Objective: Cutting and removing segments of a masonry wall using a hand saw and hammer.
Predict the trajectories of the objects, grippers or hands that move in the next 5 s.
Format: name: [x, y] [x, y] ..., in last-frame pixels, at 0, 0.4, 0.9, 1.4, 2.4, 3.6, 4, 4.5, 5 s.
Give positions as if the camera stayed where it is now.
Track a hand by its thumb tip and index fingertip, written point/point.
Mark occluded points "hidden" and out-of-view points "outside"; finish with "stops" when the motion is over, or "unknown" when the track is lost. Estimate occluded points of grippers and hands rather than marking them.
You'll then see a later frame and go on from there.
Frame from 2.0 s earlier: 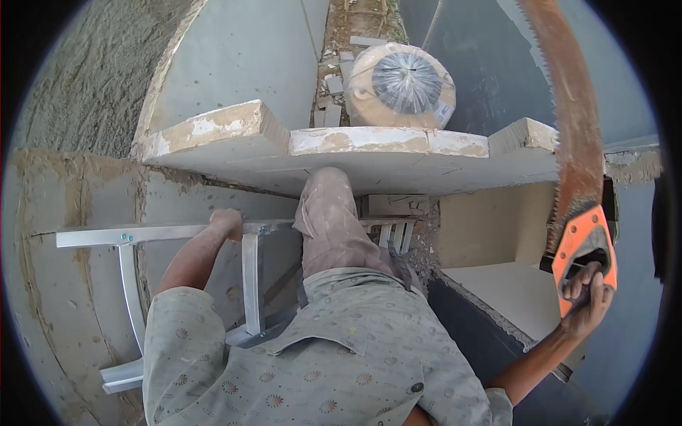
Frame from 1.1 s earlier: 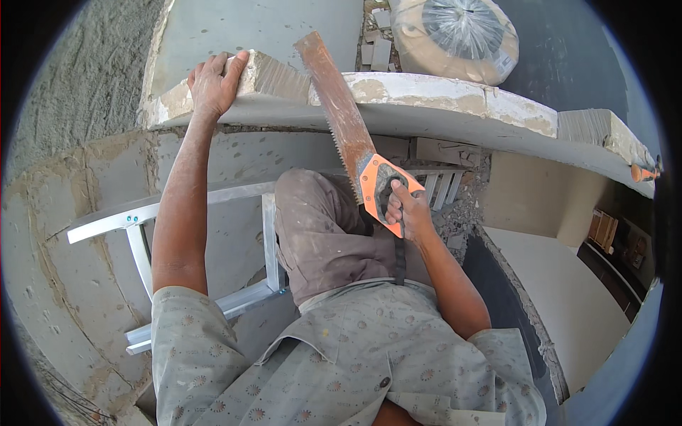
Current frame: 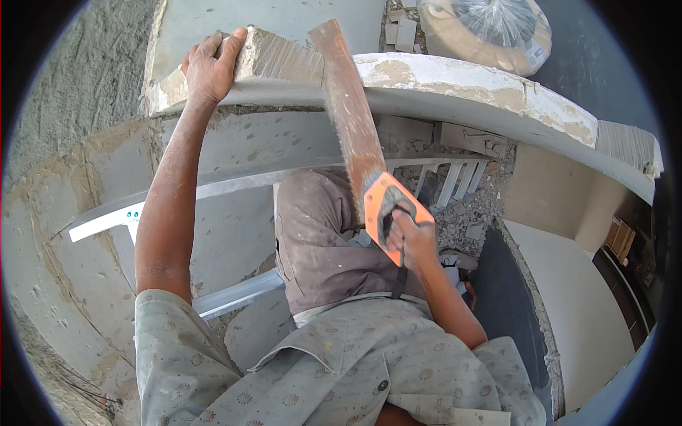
hand saw with orange handle: [362, 149] [356, 141] [362, 164] [332, 118] [329, 112] [529, 88] stops
left hand: [244, 37]/[226, 39] [248, 32]/[232, 38] [252, 37]/[229, 35] [254, 36]/[230, 36] [251, 33]/[233, 36] [241, 34]/[232, 40] [241, 35]/[232, 41] [252, 29]/[244, 33] [252, 88]/[229, 33]
right hand: [391, 203]/[389, 192] [388, 200]/[387, 192] [393, 218]/[391, 214] [364, 174]/[364, 174] [364, 147]/[363, 146] [538, 194]/[544, 150] unknown

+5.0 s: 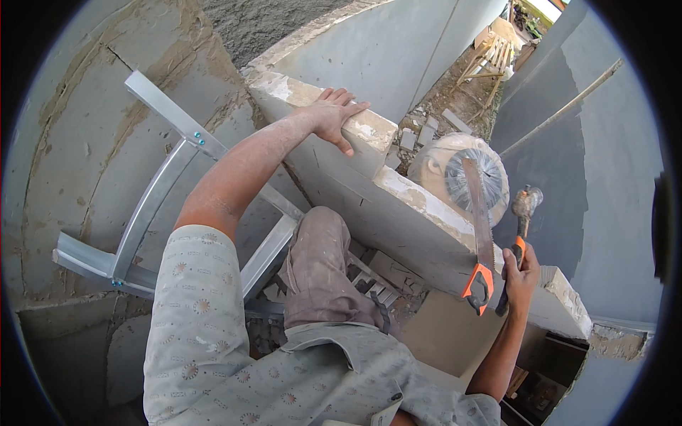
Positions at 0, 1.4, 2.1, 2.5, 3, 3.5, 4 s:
hammer with orange and black handle: [520, 240] [414, 218] [569, 307] stops
short masonry block: [336, 122] [336, 122] [339, 122] [343, 125] [429, 146] [562, 194] [506, 216]
left hand: [346, 149]/[365, 105] [331, 129]/[357, 99] [322, 130]/[352, 98] [325, 130]/[353, 102] [409, 156]/[431, 109] [464, 191]/[451, 183] [449, 211]/[436, 209]
right hand: [508, 247]/[511, 244] [413, 228]/[423, 211] [571, 298]/[570, 305] [554, 246]/[574, 239] [446, 181]/[485, 134] [582, 205]/[602, 179] [514, 219]/[525, 196]

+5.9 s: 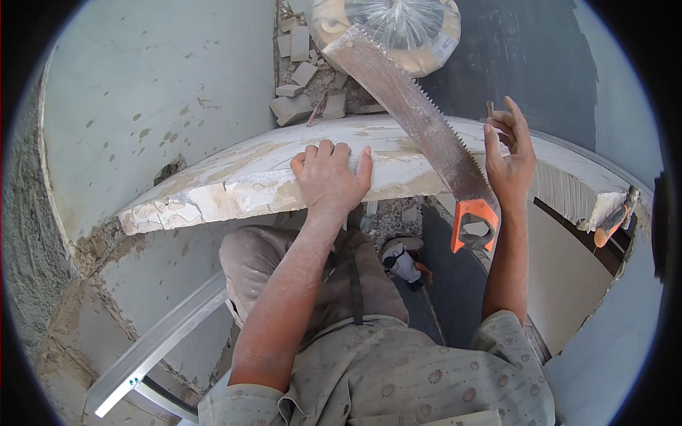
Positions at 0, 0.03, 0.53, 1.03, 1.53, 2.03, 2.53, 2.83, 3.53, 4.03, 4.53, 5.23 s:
hand saw with orange handle: [437, 144] [437, 144] [444, 133] [487, 189] [478, 209] [497, 190] [497, 189] [502, 191] [484, 224] [498, 202] [512, 188] [517, 194]
left hand: [366, 154]/[346, 156] [367, 153]/[347, 156] [365, 145]/[343, 146] [356, 137]/[329, 132] unknown
right hand: [483, 125]/[500, 93] [489, 143]/[507, 111] [446, 235]/[469, 205] [456, 261]/[484, 248] [449, 275]/[470, 260] [462, 264]/[488, 245] [461, 262]/[483, 247] [462, 259]/[487, 243] [454, 269]/[480, 252] [453, 264]/[480, 251] [468, 247]/[495, 234] [469, 246]/[498, 230]

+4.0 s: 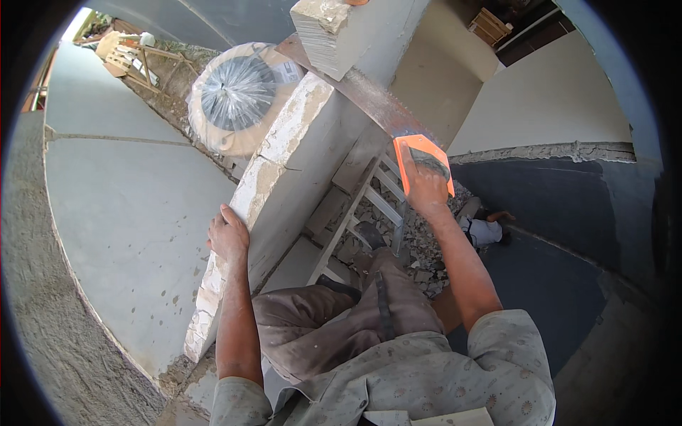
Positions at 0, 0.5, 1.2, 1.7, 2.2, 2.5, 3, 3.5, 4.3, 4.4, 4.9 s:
hand saw with orange handle: [384, 109] [363, 89] [374, 85] [381, 158] [307, 215] [215, 289] [210, 292] [188, 315] [220, 288] [225, 284] [251, 263]
hammer with orange and black handle: [357, 2] [357, 2] [357, 2] [357, 2] [357, 2] [357, 2] [357, 2] [357, 2] [461, 54] [452, 108] [365, 97]
left hand: [225, 205]/[223, 214] [225, 206]/[224, 215] [226, 205]/[225, 215] [224, 207]/[224, 211] [224, 253]/[216, 250] [248, 324]/[240, 321] [256, 331]/[250, 329] [265, 313]/[264, 308] [356, 28]/outside [353, 29]/[309, 1] [365, 23]/outside
right hand: [416, 191]/[410, 156] [398, 167]/[392, 130] [399, 164]/[394, 125] [381, 251]/[381, 216] [373, 305]/[372, 304] [282, 279]/[273, 283] [262, 267]/[252, 276] [246, 269]/[207, 268] [452, 46]/[450, 48] [449, 85]/[444, 96] [362, 72]/[355, 93]

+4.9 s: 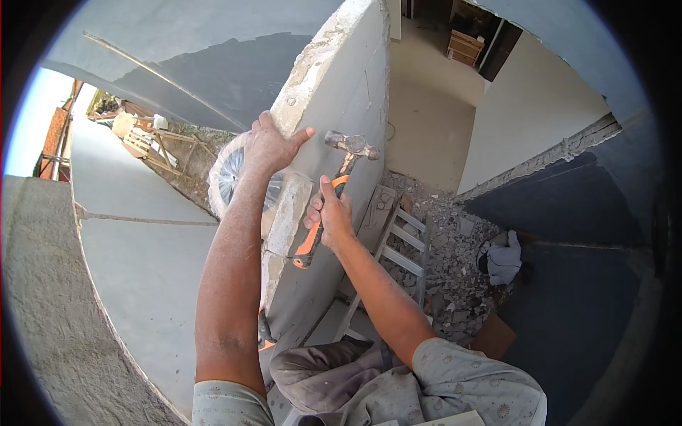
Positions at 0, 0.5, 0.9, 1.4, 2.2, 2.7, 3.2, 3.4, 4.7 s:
hammer with orange and black handle: [332, 194] [313, 197] [313, 195] [357, 210] [468, 320] [457, 321] [457, 326] [456, 328] [458, 322]
long masonry block: [325, 80] [325, 80] [325, 80] [325, 80] [328, 81] [342, 83] [334, 84] [318, 83] [324, 87]
left hand: [314, 133]/[267, 119] [312, 130]/[265, 116] [311, 130]/[265, 116] [304, 132]/[263, 115] [303, 134]/[268, 115] [323, 141]/[286, 119] [312, 136]/[274, 117] [297, 141]/[263, 120] [302, 149]/[266, 130]
right hand: [322, 176]/[322, 194] [308, 185]/[312, 198] [308, 186]/[312, 200] [340, 207]/[348, 216] [458, 317]/[463, 322] [446, 325]/[451, 331] [444, 330]/[448, 335] stops

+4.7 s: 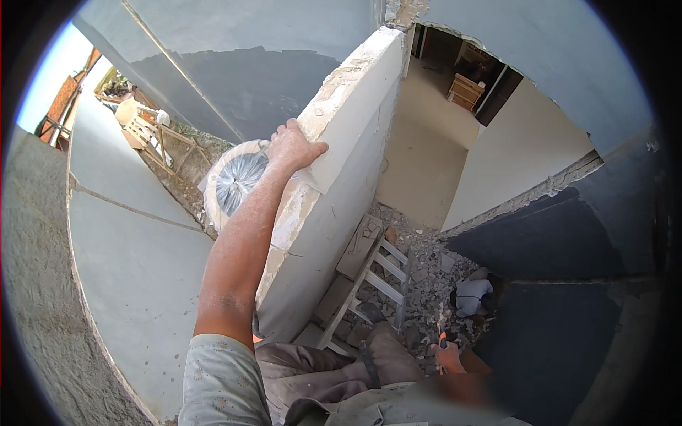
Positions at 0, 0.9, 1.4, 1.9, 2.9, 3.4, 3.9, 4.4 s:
hammer with orange and black handle: [442, 339] [422, 314] [442, 265] [437, 290] [417, 224] [369, 180] [303, 264] [278, 269]
long masonry block: [350, 101] [354, 100] [359, 112] [352, 118] [308, 213] [286, 213] [276, 216] [269, 218]
left hand: [324, 149]/[293, 128] [330, 161]/[299, 138] [333, 169]/[313, 136] [305, 156]/[298, 124] [217, 242]/[220, 196] [206, 256]/[193, 217] [212, 261]/[191, 223] [214, 265]/[193, 228]
right hand: [432, 344]/[437, 350] [410, 310]/[417, 316] [430, 263]/[438, 272] [426, 288]/[433, 294] [394, 241]/[407, 223] [362, 195]/[361, 163] [304, 268]/[296, 255] [292, 279]/[272, 262]

